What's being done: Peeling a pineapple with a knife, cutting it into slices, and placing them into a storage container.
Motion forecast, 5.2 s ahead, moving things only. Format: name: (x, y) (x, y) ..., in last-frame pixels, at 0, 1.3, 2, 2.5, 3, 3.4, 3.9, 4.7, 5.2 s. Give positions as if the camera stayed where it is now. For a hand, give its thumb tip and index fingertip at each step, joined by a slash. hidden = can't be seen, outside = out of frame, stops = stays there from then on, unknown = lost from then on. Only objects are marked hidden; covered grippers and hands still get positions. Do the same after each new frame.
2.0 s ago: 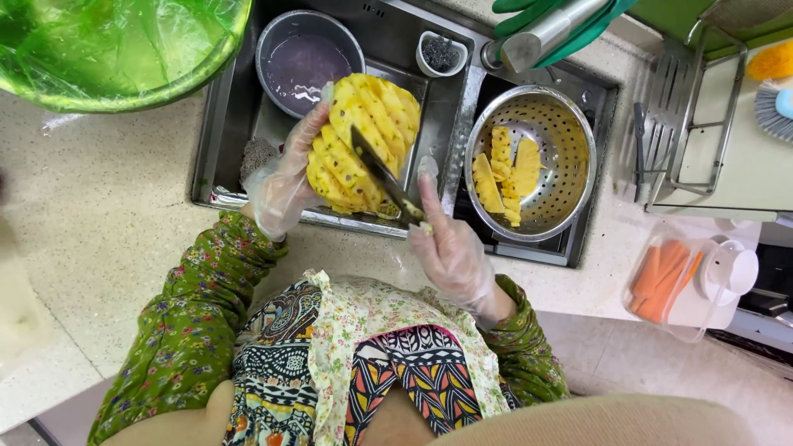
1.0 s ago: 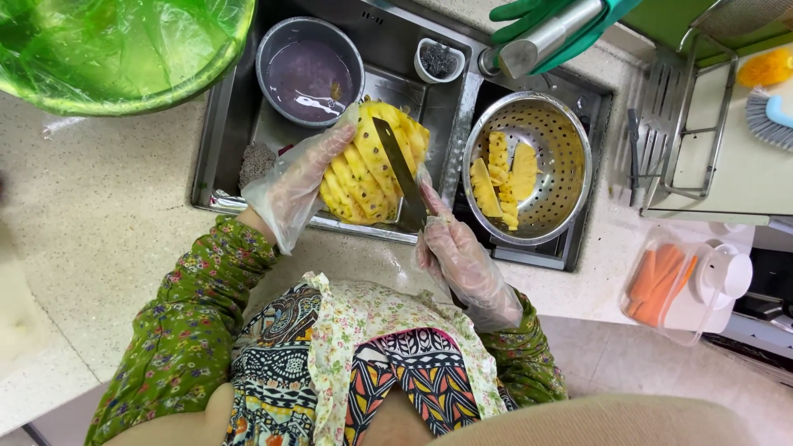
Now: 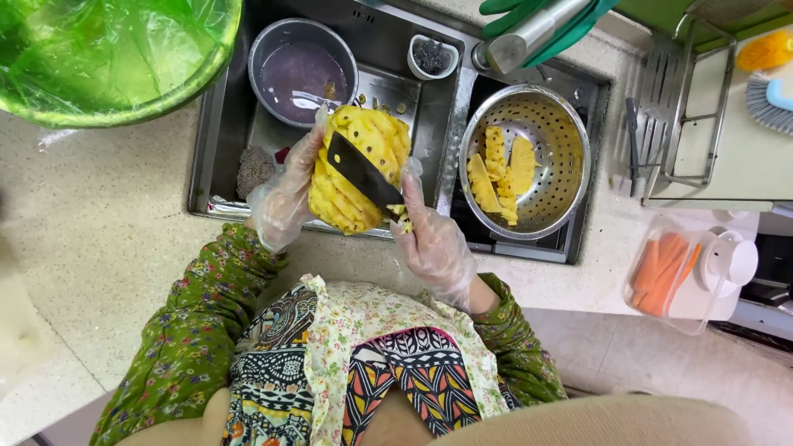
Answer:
black-bladed kitchen knife: (378, 188) (389, 181) (416, 179) (418, 169) (374, 145) (408, 173) (416, 159) (422, 147) (409, 246)
peeled pineapple: (359, 168) (356, 175) (358, 179) (363, 186) (363, 192) (326, 186) (301, 170) (348, 196) (363, 177)
left hand: (315, 125)/(363, 126) (316, 142)/(362, 141) (332, 156)/(359, 144) (338, 157)/(368, 157) (353, 172)/(376, 154) (288, 150)/(346, 147) (247, 150)/(290, 130) (314, 153)/(357, 153) (313, 120)/(374, 145)
right hand: (398, 225)/(413, 172) (415, 225)/(425, 170) (443, 210)/(423, 168) (441, 195)/(428, 156) (403, 194)/(409, 143) (421, 178)/(406, 182) (413, 204)/(412, 171) (404, 177)/(432, 131) (417, 166)/(381, 167)

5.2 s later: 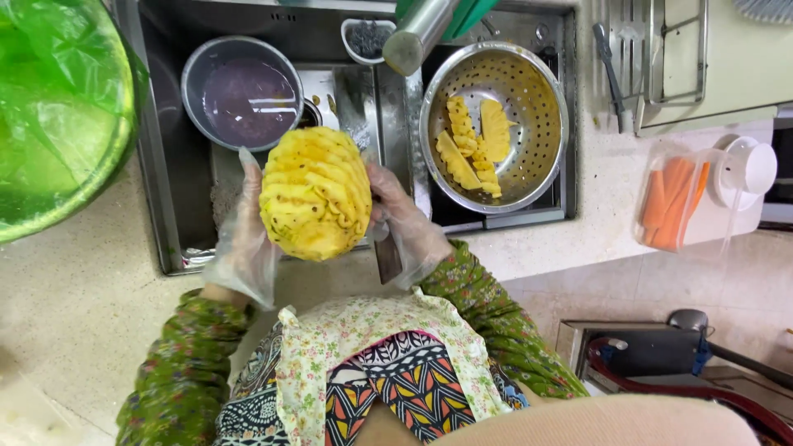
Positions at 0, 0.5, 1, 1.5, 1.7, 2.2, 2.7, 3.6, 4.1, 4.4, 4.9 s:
black-bladed kitchen knife: (385, 248) (377, 189) (320, 187) (316, 192) (318, 190) (319, 191) hidden hidden hidden hidden hidden
peeled pineapple: (315, 193) (280, 170) (299, 160) (301, 175) (287, 166) (297, 178) (298, 184) (334, 181) (456, 175) (445, 181) (402, 157)
left hand: (241, 153)/(322, 157) (231, 135)/(279, 126) (242, 119)/(269, 109) (264, 137)/(303, 142) (225, 125)/(268, 122) (225, 134)/(284, 130) (244, 148)/(307, 135) (295, 144)/(350, 143) (468, 181)/(473, 148) (497, 153)/(511, 160) (362, 116)/(407, 123)
right hand: (371, 167)/(340, 174) (366, 214)/(360, 194) (363, 238)/(352, 198) (350, 220)/(355, 163) (363, 223)/(369, 170) (348, 207)/(361, 154) (347, 213)/(364, 160) (378, 214)/(402, 166) (441, 217)/(482, 182) (437, 219)/(470, 183) (426, 206)/(438, 158)

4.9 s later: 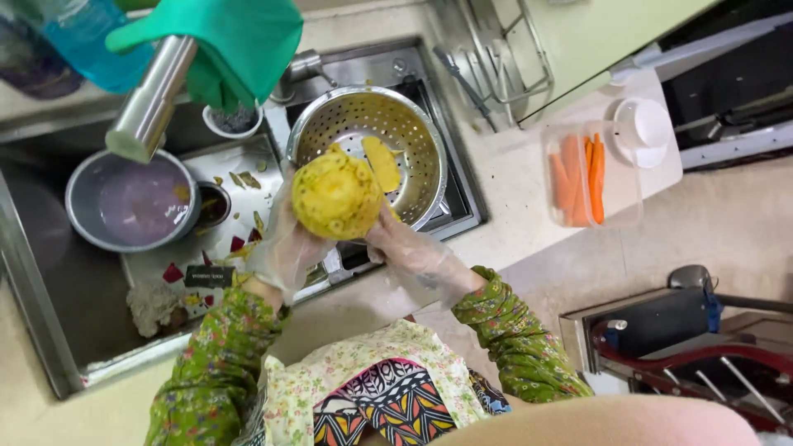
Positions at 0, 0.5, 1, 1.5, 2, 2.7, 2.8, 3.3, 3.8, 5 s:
black-bladed kitchen knife: hidden (379, 230) (379, 233) (381, 232) (388, 229) (363, 220) (359, 219) (343, 213) (353, 251) (295, 230)
peeled pineapple: (336, 195) (358, 179) (358, 163) (369, 177) (376, 175) (340, 180) (334, 184) (331, 194) (334, 199) (247, 200)
left hand: (286, 167)/(332, 162) (326, 174)/(350, 164) (375, 192)/(321, 135) (379, 178)/(336, 157) (384, 186)/(334, 139) (303, 159)/(347, 149) (294, 163)/(335, 152) (287, 173)/(329, 165) (289, 186)/(321, 176) (206, 194)/(235, 163)
right hand: (365, 235)/(372, 187) (376, 213)/(376, 230) (361, 218)/(364, 226) (369, 234)/(367, 221) (373, 227)/(380, 237) (376, 242)/(403, 190) (377, 245)/(390, 195) (369, 235)/(382, 199) (360, 243)/(352, 242) (315, 270)/(303, 220)

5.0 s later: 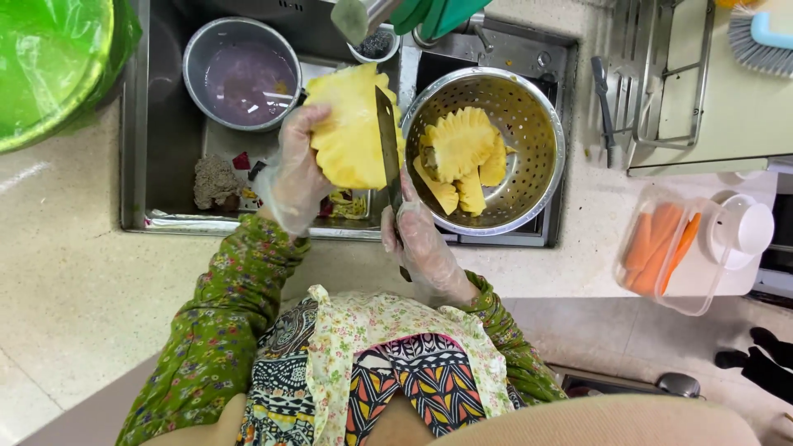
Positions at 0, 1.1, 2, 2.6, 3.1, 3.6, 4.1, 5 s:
black-bladed kitchen knife: (392, 173) (346, 167) (367, 138) (429, 166) (473, 200) (445, 181) (389, 142) (351, 188)
peeled pineapple: (353, 126) (349, 142) (384, 186) (408, 199) (458, 194) (398, 150) (362, 164) (307, 99)
left hand: (324, 104)/(353, 84) (311, 115)/(345, 108) (355, 162)/(375, 163) (394, 195)/(431, 195) (451, 177)/(474, 189) (412, 184)/(409, 122) (379, 192)/(370, 131) (265, 74)/(309, 62)
right hand: (405, 219)/(396, 167) (381, 214)/(400, 166) (413, 192)/(440, 137) (445, 211)/(448, 153) (468, 203)/(471, 176) (451, 202)/(444, 223) (395, 182)/(422, 138) (363, 229)/(371, 176)

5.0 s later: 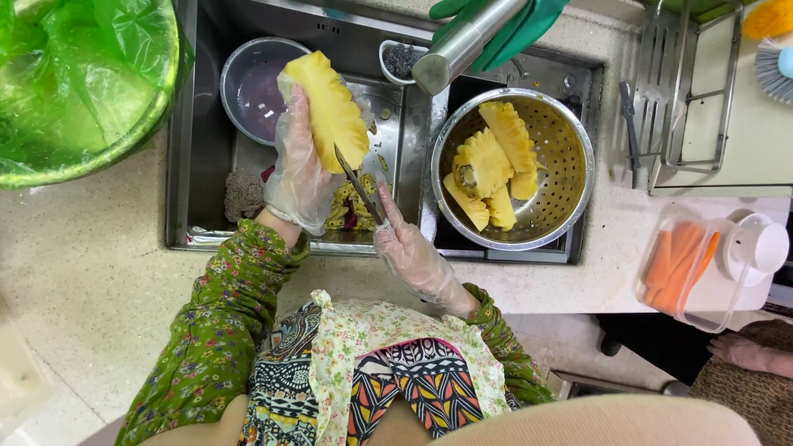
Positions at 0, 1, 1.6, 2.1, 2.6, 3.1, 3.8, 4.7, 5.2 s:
black-bladed kitchen knife: (365, 198) (334, 163) (328, 155) (409, 147) (551, 193) (579, 190) (526, 161) (370, 148) (430, 163)
peeled pineapple: (328, 111) (338, 128) (353, 165) (394, 186) (517, 194) stops
pineapple quarter wedge: (508, 135) (508, 135) (508, 135) (508, 135) (508, 135) (491, 141) (454, 153) (338, 118) (354, 135)
left hand: (291, 87)/(332, 76) (283, 82)/(312, 72) (326, 105)/(357, 109) (372, 162)/(409, 167) (527, 208)/(531, 170) (516, 125)/(515, 120) (453, 170)/(476, 124) (317, 95)/(346, 95) (366, 140)/(369, 84)
right hand: (376, 238)/(385, 187) (369, 204)/(398, 140) (374, 199)/(400, 128) (430, 189)/(438, 134) (539, 192)/(542, 181) (551, 189)/(576, 174) (510, 176)/(501, 152) (381, 184)/(409, 129) (416, 199)/(419, 194)

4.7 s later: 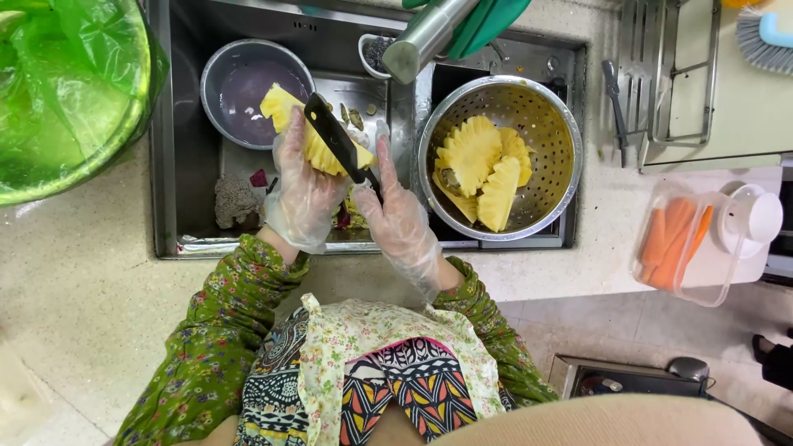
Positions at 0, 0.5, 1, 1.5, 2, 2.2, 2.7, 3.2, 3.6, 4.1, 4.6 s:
black-bladed kitchen knife: (349, 159) (409, 171) (397, 151) (366, 198) (368, 188) (349, 190) (344, 178) (353, 189) (377, 160) (555, 149) (527, 198)
pineapple quarter wedge: (315, 130) (330, 148) (366, 188) (331, 117) (345, 126) (338, 132) (366, 173) (378, 198) (386, 181) (494, 156) (503, 146)
left hand: (291, 109)/(322, 106) (340, 153)/(342, 95) (383, 205)/(388, 141) (283, 72)/(321, 59) (296, 84)/(328, 62) (282, 71)/(317, 60) (350, 120)/(385, 124) (373, 187)/(393, 146) (349, 190)/(384, 188) (481, 161)/(498, 150) (481, 138)/(462, 140)
right hand: (362, 194)/(388, 137) (399, 206)/(398, 203) (398, 181)/(420, 126) (381, 241)/(389, 180) (374, 218)/(385, 175) (368, 234)/(377, 180) (371, 211)/(407, 142) (387, 221)/(417, 131) (407, 193)/(424, 134) (545, 153)/(575, 128) (527, 175)/(538, 169)

